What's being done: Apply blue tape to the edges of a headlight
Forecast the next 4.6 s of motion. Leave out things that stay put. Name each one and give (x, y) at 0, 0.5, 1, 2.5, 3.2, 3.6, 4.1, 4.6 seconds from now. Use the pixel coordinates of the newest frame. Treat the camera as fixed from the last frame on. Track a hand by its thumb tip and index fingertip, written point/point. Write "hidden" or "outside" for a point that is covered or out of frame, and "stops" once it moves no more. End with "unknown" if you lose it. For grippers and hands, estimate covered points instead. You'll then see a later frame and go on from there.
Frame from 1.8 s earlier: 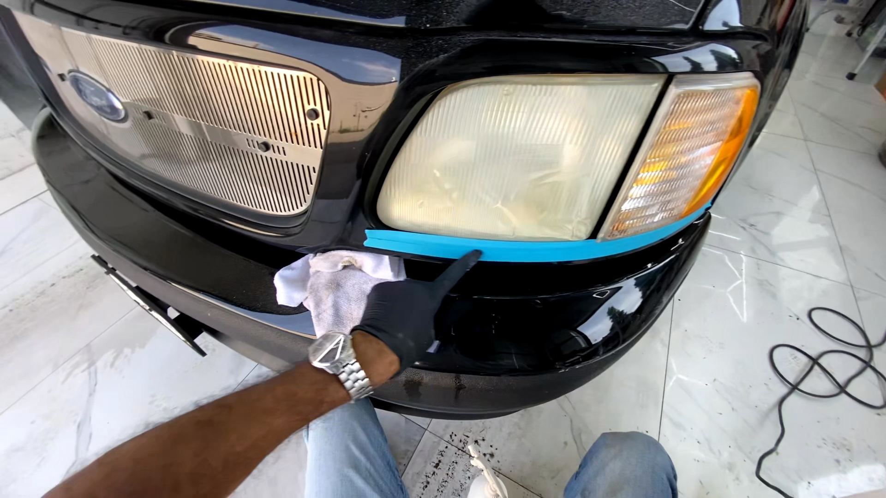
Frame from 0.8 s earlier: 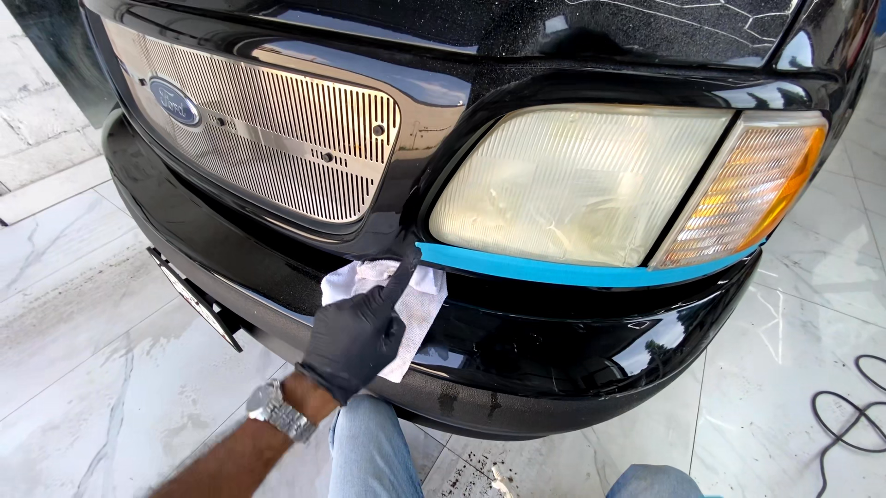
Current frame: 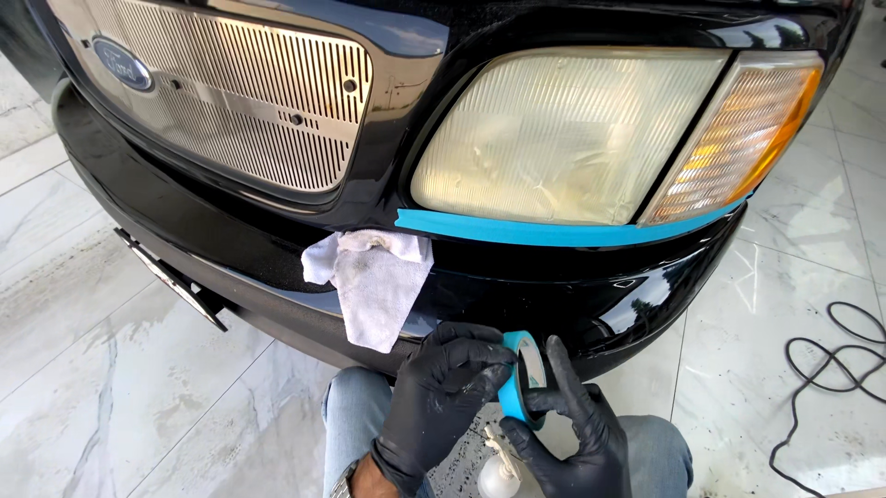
roll of blue masking tape: (522, 378) (499, 412) (655, 423) outside outside (870, 34) (883, 52) outside
left hand: (505, 370)/(507, 356) (459, 379)/(455, 373) (330, 310)/(334, 309) (503, 45)/(494, 36) (490, 52)/(480, 56) (485, 53)/(477, 55) (487, 51)/(481, 55) (489, 51)/(484, 55)
right hand: (508, 421)/(562, 343) (516, 434)/(513, 388) (621, 446)/(661, 411) (847, 32)/(885, 11) (828, 18)/(867, 2) (814, 30)/(845, 11) (815, 43)/(842, 40) (824, 43)/(850, 35)

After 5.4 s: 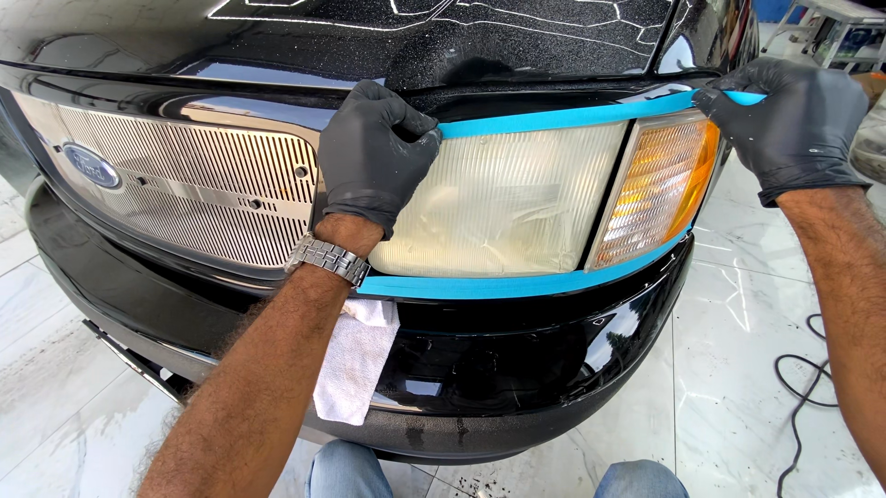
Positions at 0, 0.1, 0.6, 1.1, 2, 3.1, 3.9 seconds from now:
left hand: (432, 133)/(429, 134) (432, 135)/(427, 137) (438, 136)/(406, 105) (447, 141)/(449, 125) (460, 109)/(458, 129) (516, 106)/(505, 107) (577, 112)/(592, 117)

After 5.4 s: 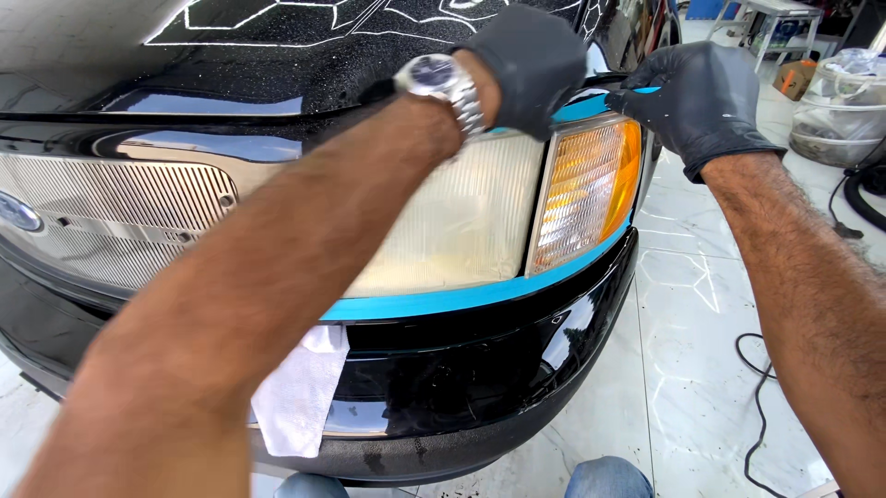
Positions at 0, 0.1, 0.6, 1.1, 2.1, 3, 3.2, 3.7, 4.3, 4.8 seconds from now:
roll of blue masking tape: (647, 91) (647, 92) (648, 91) (647, 88) (649, 89) (679, 116) (688, 131) (684, 80) (702, 88) (690, 95)
left hand: (543, 126)/(544, 103) (516, 123)/(516, 118) (373, 149)/(373, 151) (340, 117)/(387, 127) (353, 158)/(332, 124) (365, 206)/(360, 200) (352, 221)/(355, 213) (341, 145)/(342, 147) (344, 140)/(341, 139) (344, 141)/(343, 146)
right hand: (607, 97)/(635, 86) (610, 96)/(637, 86) (612, 95)/(635, 86) (611, 94)/(634, 85) (608, 96)/(635, 88) (634, 109)/(656, 96) (642, 121)/(659, 114) (631, 81)/(656, 73) (643, 87)/(660, 80) (638, 96)/(654, 84)

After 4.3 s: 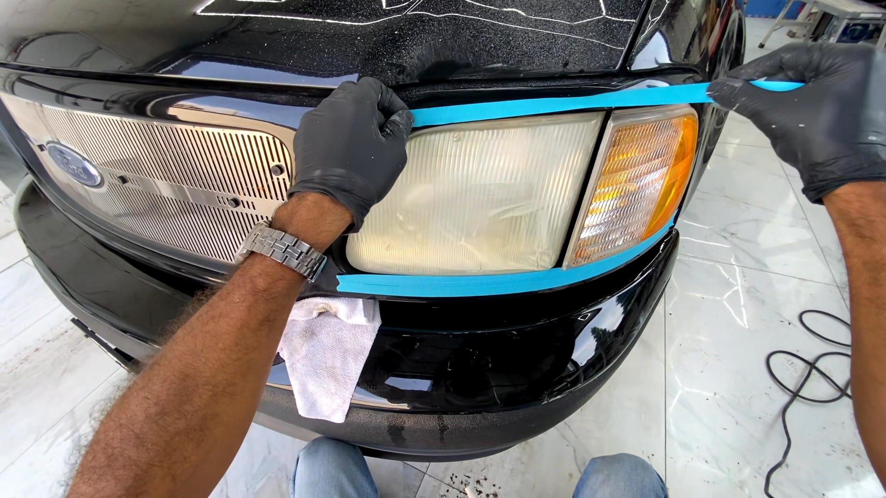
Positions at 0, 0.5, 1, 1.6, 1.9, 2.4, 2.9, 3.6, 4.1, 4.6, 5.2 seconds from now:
roll of blue masking tape: (777, 87) (762, 94) (760, 94) (739, 93) (736, 91) (735, 88) (735, 88) (732, 87) (736, 86) (731, 85) (719, 85)
left hand: (399, 121)/(396, 119) (399, 122)/(397, 127) (397, 124)/(398, 127) (400, 124)/(398, 125) (402, 125)/(398, 125) (408, 133)/(403, 107) (429, 123)/(489, 115) (497, 117)/(505, 99) (572, 108)/(582, 114) (634, 113)/(623, 91) (535, 111)/(535, 112)
right hand: (710, 83)/(730, 76) (704, 92)/(723, 81) (707, 88)/(724, 81) (686, 87)/(712, 81) (684, 88)/(716, 79) (681, 88)/(707, 78) (684, 90)/(710, 78) (685, 90)/(710, 73) (684, 87)/(715, 77) (681, 91)/(708, 74) (676, 90)/(700, 75)

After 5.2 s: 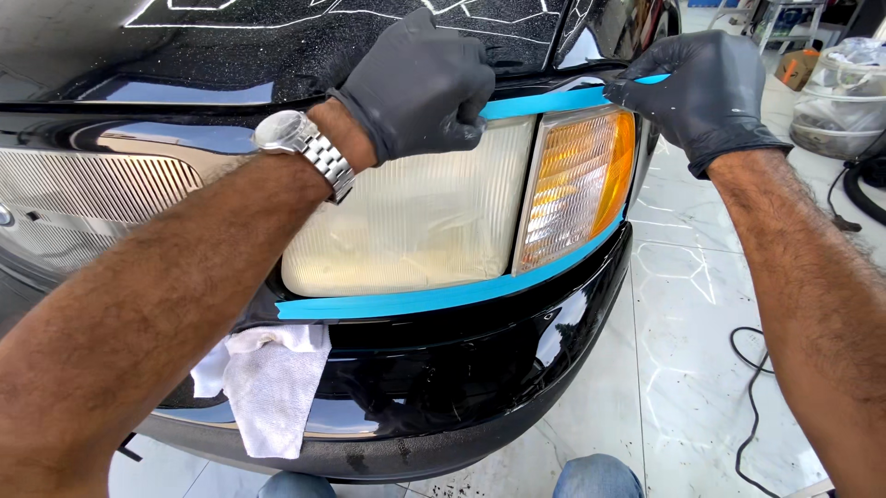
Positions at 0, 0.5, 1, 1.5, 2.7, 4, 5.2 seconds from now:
roll of blue masking tape: (652, 80) (658, 81) (717, 79) (683, 88) (676, 92) stops
left hand: (468, 117)/(465, 118) (596, 79)/(588, 68) (583, 99)/(584, 85) (586, 96)/(585, 85) (655, 68)/(650, 62) (564, 107)/(547, 98) (668, 56)/(665, 34)
right hand: (611, 87)/(633, 71) (611, 87)/(633, 75) (672, 92)/(677, 65) (645, 83)/(657, 67) (652, 89)/(652, 73) (638, 84)/(655, 71) (655, 83)/(649, 64)

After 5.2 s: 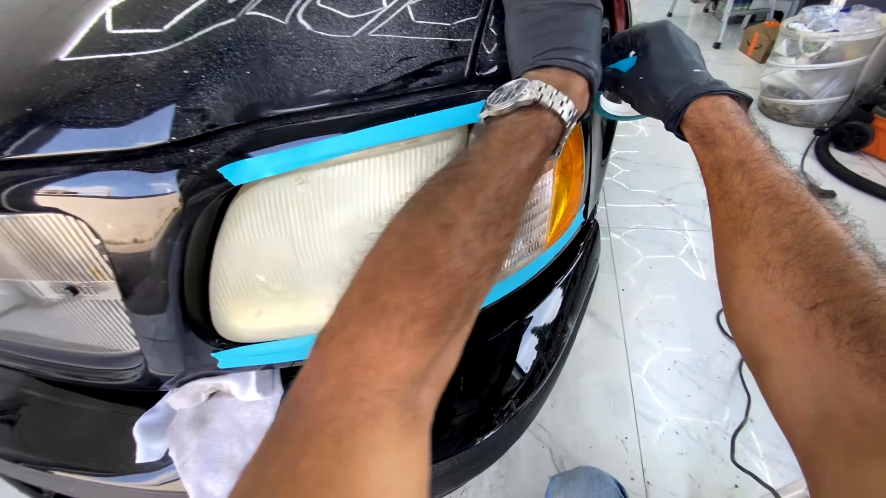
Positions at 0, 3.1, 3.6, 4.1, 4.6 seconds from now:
roll of blue masking tape: (623, 86) hidden hidden outside outside

